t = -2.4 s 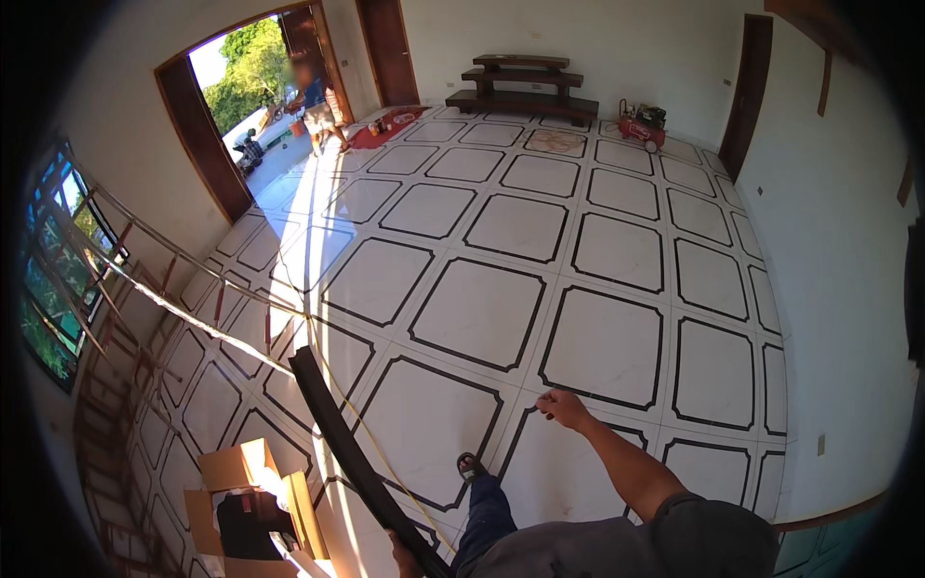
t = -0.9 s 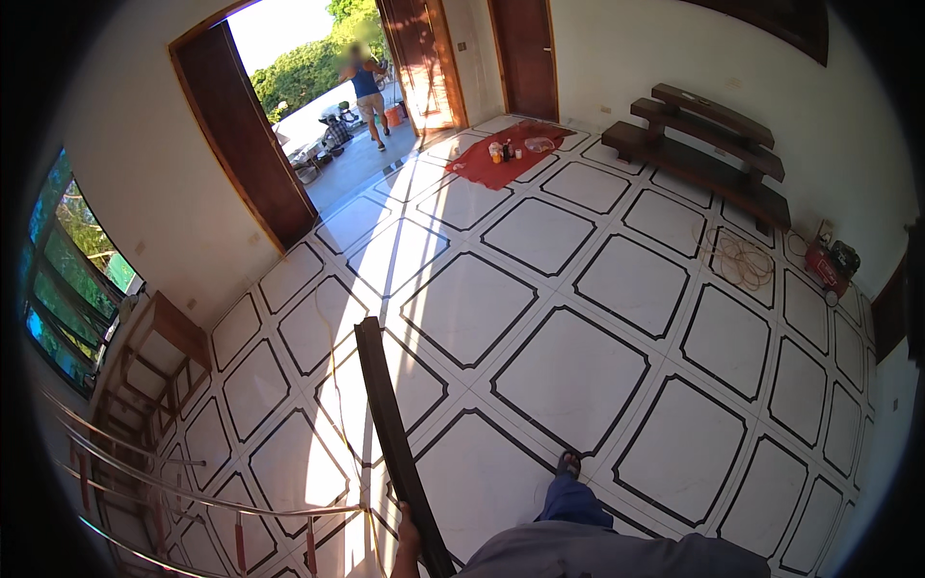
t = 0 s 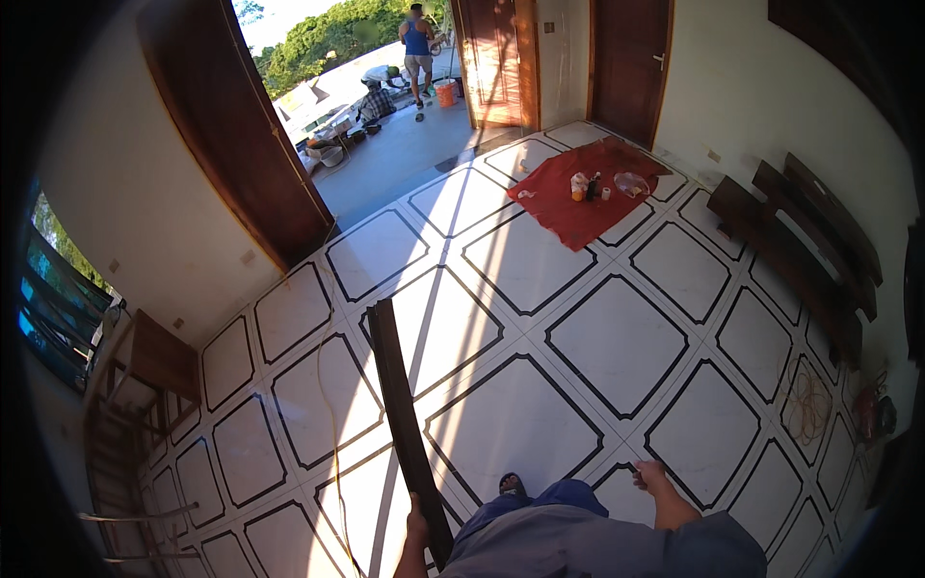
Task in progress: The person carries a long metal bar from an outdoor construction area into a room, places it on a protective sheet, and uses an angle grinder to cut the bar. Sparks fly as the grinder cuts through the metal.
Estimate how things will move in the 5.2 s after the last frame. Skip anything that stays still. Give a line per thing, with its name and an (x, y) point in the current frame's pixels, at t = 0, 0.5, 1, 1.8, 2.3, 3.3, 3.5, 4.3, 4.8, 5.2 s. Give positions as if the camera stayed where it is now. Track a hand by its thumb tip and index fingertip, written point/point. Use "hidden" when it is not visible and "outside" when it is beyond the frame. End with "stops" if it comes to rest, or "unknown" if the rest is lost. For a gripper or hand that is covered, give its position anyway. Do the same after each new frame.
long gray metal bar: (405, 431) (374, 300) (360, 237) (341, 167) (328, 143) (340, 110) (341, 104) (371, 87) (384, 77) (399, 73)
left hand: (408, 493)/(431, 503) (375, 348)/(392, 358) (362, 268)/(376, 279) (340, 177)/(352, 183) (329, 147)/(337, 155) (341, 113)/(347, 118) (340, 107)/(347, 110) (368, 89)/(372, 93) (380, 77)/(383, 81) (394, 71)/(396, 76)
right hand: (635, 462)/(635, 468) (589, 327)/(591, 334) (490, 189)/(494, 194) (423, 108)/(425, 113) (421, 146)/(425, 150) (404, 107)/(405, 110) (410, 112)/(410, 114) (409, 76)/(411, 78) (425, 82)/(427, 84) (434, 60)/(435, 62)

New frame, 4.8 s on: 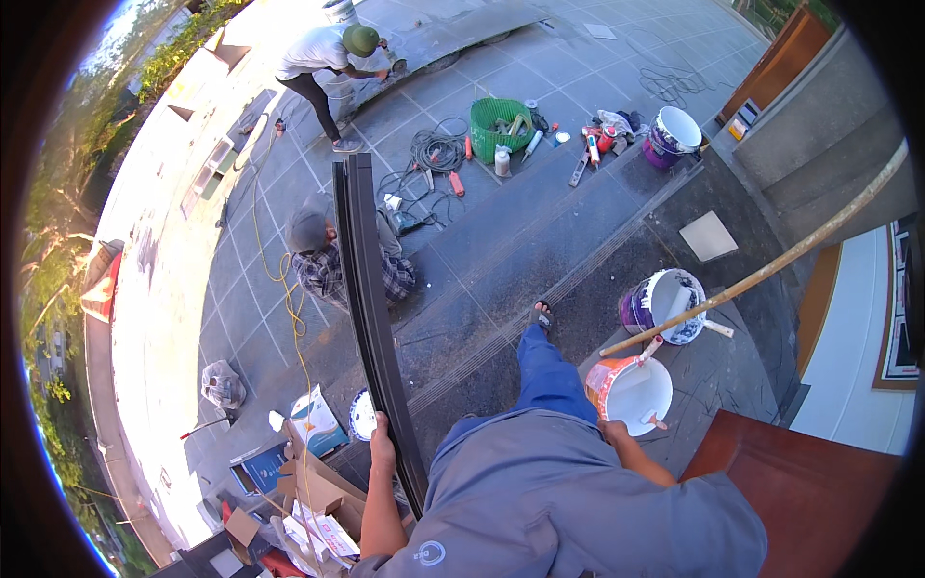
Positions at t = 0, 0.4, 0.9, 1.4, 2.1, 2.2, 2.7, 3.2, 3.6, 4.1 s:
long gray metal bar: (376, 340) (433, 242) (486, 183) (541, 124) (531, 138) (531, 138) (529, 127) (531, 158) stops
left hand: (377, 413)/(399, 418) (423, 302)/(442, 327) (473, 224)/(476, 258) (524, 188)/(522, 207) (522, 194)/(514, 204) (524, 193)/(513, 204) (542, 135)/(531, 143) (542, 155)/(527, 159) stops
right hand: (595, 422)/(598, 427) (626, 195)/(625, 204) (576, 137)/(576, 147) (561, 50)/(556, 60) (542, 82)/(540, 89) (542, 84)/(539, 90) (548, 106)/(546, 113) (566, 153)/(570, 153) (566, 149)/(570, 151) (562, 128)/(565, 130)

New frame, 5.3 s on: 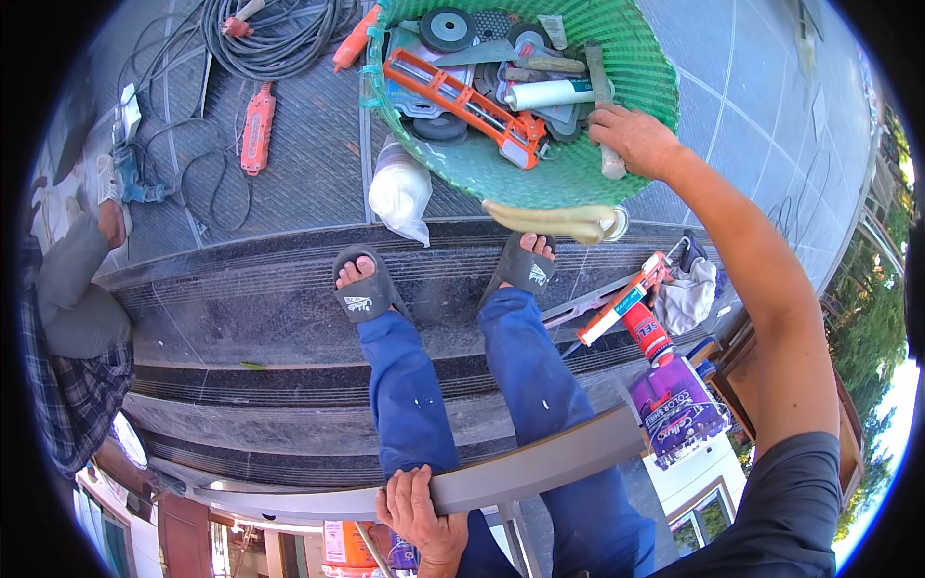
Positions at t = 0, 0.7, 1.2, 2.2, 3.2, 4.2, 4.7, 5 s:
wooden-handled hammer: (603, 107) (583, 48) (572, 55) hidden hidden hidden hidden hidden
white sealant tube: (554, 94) (554, 94) (566, 98) hidden (554, 64) stops
empty orange caulking gun: (465, 104) (465, 104) (465, 104) (563, 71) (514, 34) stops
left hand: (464, 487)/(423, 471) (456, 490)/(417, 474) (451, 496)/(416, 477) (451, 495)/(417, 477) (446, 500)/(421, 470) (443, 505)/(417, 474) (454, 502)/(422, 477) (453, 501)/(423, 474)
right hand: (617, 150)/(596, 138) (592, 12)/(603, 26) (481, 132)/(503, 79) (597, 59)/(606, 47) (517, 120)/(522, 132) (555, 54)/(545, 47) (569, 37)/(546, 29) (572, 38)/(548, 37)

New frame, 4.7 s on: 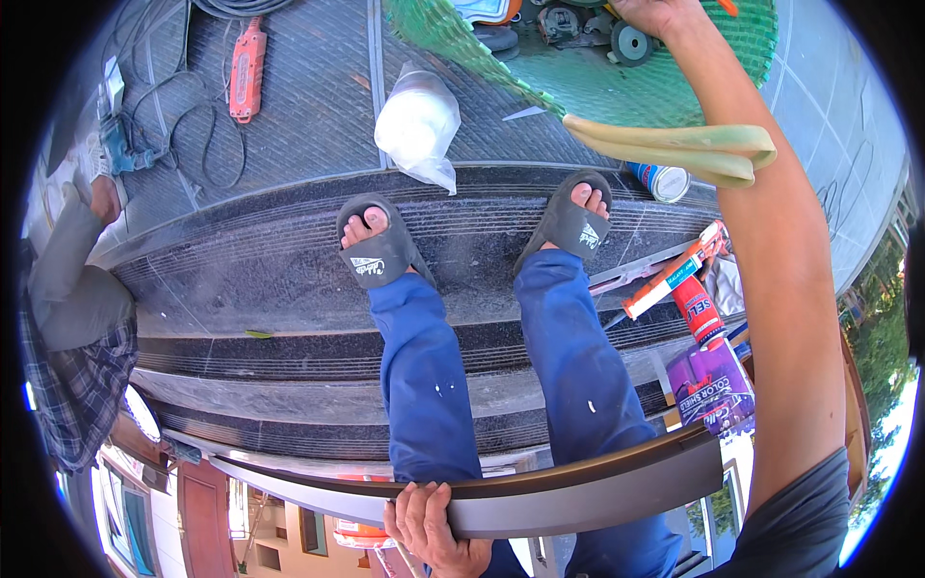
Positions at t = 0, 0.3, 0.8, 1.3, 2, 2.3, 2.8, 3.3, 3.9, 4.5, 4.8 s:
long gray metal bar: (474, 507) (473, 506) (472, 508) (472, 511) (466, 510) (462, 512) (462, 506) (449, 499) (378, 442) (340, 372) (313, 413)
plastic cutting-disc case: (484, 9) (484, 9) (484, 9) (484, 9) outside outside (470, 7) (478, 38) stops
left hand: (475, 512)/(438, 485) (474, 511)/(440, 483) (465, 514)/(436, 484) (457, 524)/(430, 486) (452, 530)/(428, 487) (471, 522)/(437, 488) (453, 517)/(427, 484) (433, 504)/(399, 474) (378, 467)/(346, 433) (331, 420)/(294, 387) (320, 459)/(293, 410)
right hand: outside outside (597, 44)/(590, 32) (590, 54)/(579, 34) (476, 17)/(481, 21) outside outside (597, 104)/(596, 90) (508, 486)/(530, 433) (501, 459)/(507, 434) (495, 456)/(499, 425)

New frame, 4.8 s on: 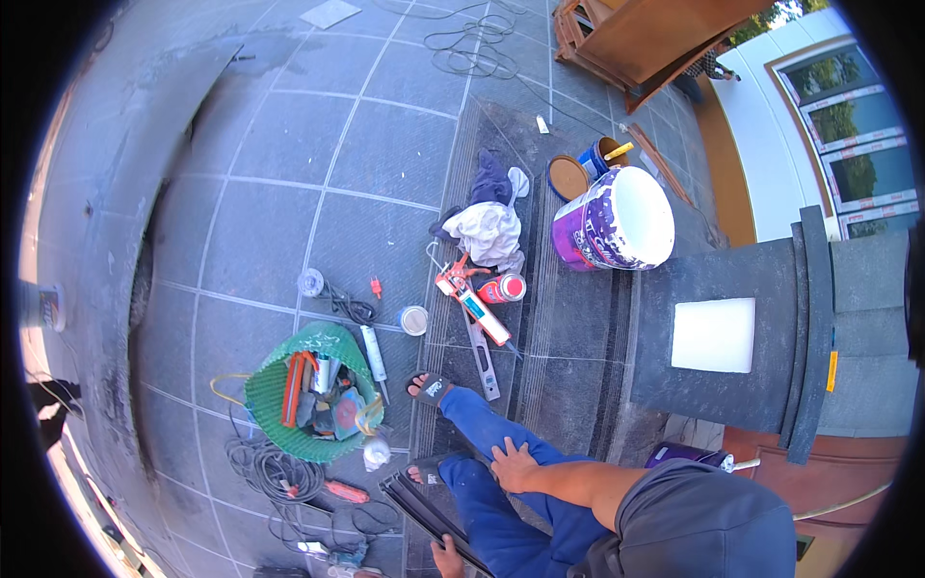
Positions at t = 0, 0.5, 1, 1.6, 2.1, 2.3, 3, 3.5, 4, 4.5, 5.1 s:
long gray metal bar: (437, 526) (439, 576) (469, 563) outside outside outside outside outside outside outside outside
left hand: (446, 534)/(441, 532) (461, 565)/(450, 560) (495, 575)/(481, 570) (501, 565)/(473, 555) (494, 562)/(453, 562) (498, 572)/(459, 566) (494, 569)/(430, 570) (484, 576)/(441, 557) (463, 568)/(441, 539) outside/(469, 565) outside/(475, 567)
right hand: (501, 477)/(499, 465) (502, 515)/(493, 499) (446, 547)/(445, 535) (456, 538)/(459, 519) (438, 529)/(445, 528) (440, 532)/(448, 530) (419, 533)/(444, 536) (442, 535)/(426, 517) (438, 541)/(440, 525) (429, 530)/(427, 515) (429, 529)/(430, 506)

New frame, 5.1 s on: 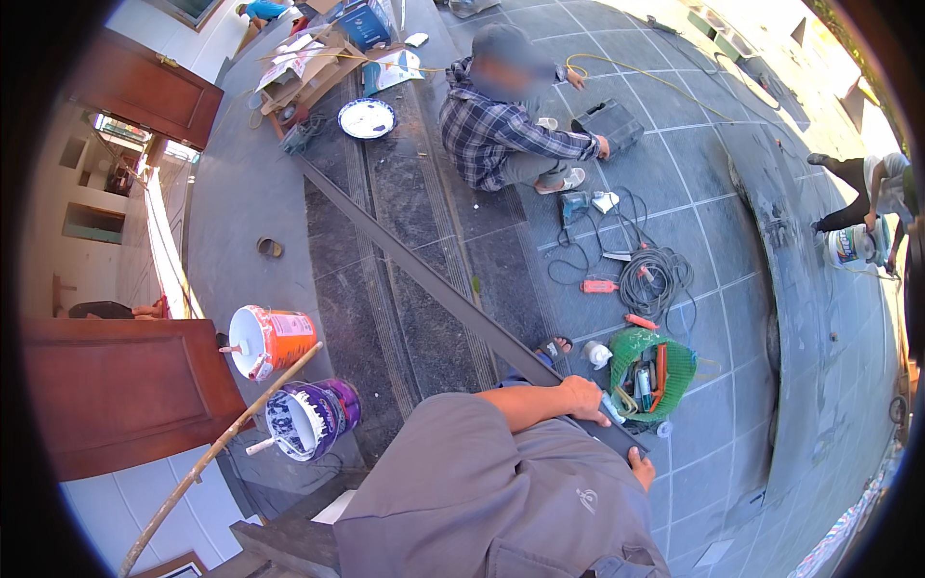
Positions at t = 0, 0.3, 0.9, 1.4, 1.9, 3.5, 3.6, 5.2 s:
long gray metal bar: (465, 312) (456, 321) (442, 311) (445, 309) (450, 318) (484, 350) (488, 346) (498, 356)
left hand: (608, 426)/(585, 406) (611, 419)/(585, 403) (614, 412)/(594, 396) (610, 411)/(593, 392) (606, 413)/(588, 393) (619, 435)/(604, 414) (620, 433)/(604, 410) (618, 435)/(596, 411)
right hand: (633, 447)/(631, 453) (642, 437)/(638, 443) (657, 424)/(659, 438) (656, 424)/(657, 438) (651, 429)/(653, 438) (641, 440)/(642, 451) (641, 436)/(640, 446) (634, 437)/(635, 454)

